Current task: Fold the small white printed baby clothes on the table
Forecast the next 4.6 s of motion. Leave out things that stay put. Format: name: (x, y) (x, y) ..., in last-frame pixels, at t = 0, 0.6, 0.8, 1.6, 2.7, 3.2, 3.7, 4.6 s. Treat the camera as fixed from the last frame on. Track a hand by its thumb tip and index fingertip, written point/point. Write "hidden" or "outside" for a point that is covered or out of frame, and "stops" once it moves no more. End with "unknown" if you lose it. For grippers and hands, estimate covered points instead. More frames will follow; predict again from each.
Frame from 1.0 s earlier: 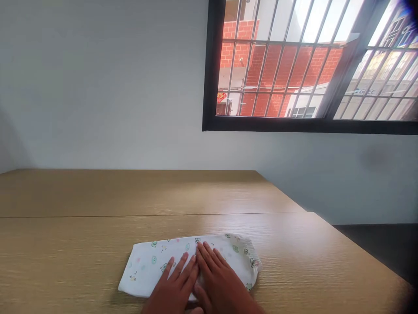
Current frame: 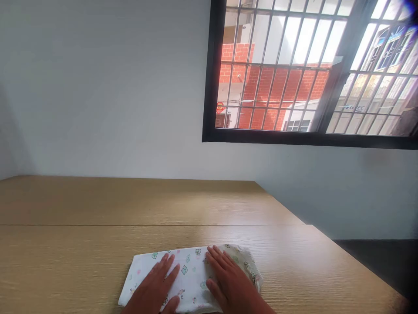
white printed baby pants: (192, 278) (192, 278) (192, 278) (189, 275) (196, 280) (221, 273) (239, 290) (201, 304)
left hand: (175, 294)/(178, 266) (173, 291)/(181, 267) (162, 281)/(164, 256) (177, 305)/outside outside/(191, 299) (169, 310)/(186, 291) outside/(194, 296) (184, 307)/(186, 278)
right hand: (209, 282)/(207, 253) (208, 289)/(208, 253) (213, 277)/(216, 248) outside (243, 262)/(242, 247) (268, 242)/(264, 237) (271, 236)/(271, 242) (215, 271)/(213, 275)

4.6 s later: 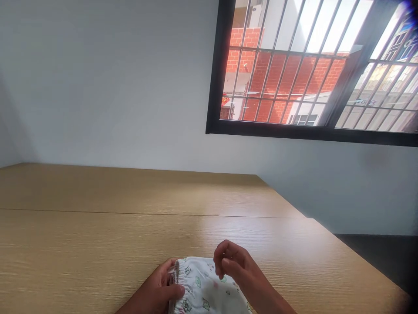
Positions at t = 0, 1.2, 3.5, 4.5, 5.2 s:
white printed baby pants: (206, 288) (200, 280) (189, 264) (198, 267) (193, 268)
left hand: (189, 290)/(190, 264) (193, 294)/(198, 269) unknown
right hand: (221, 259)/(218, 262) (191, 283)/(193, 251) (211, 286)/(209, 272) (220, 272)/(205, 258) (178, 249)/(171, 243)

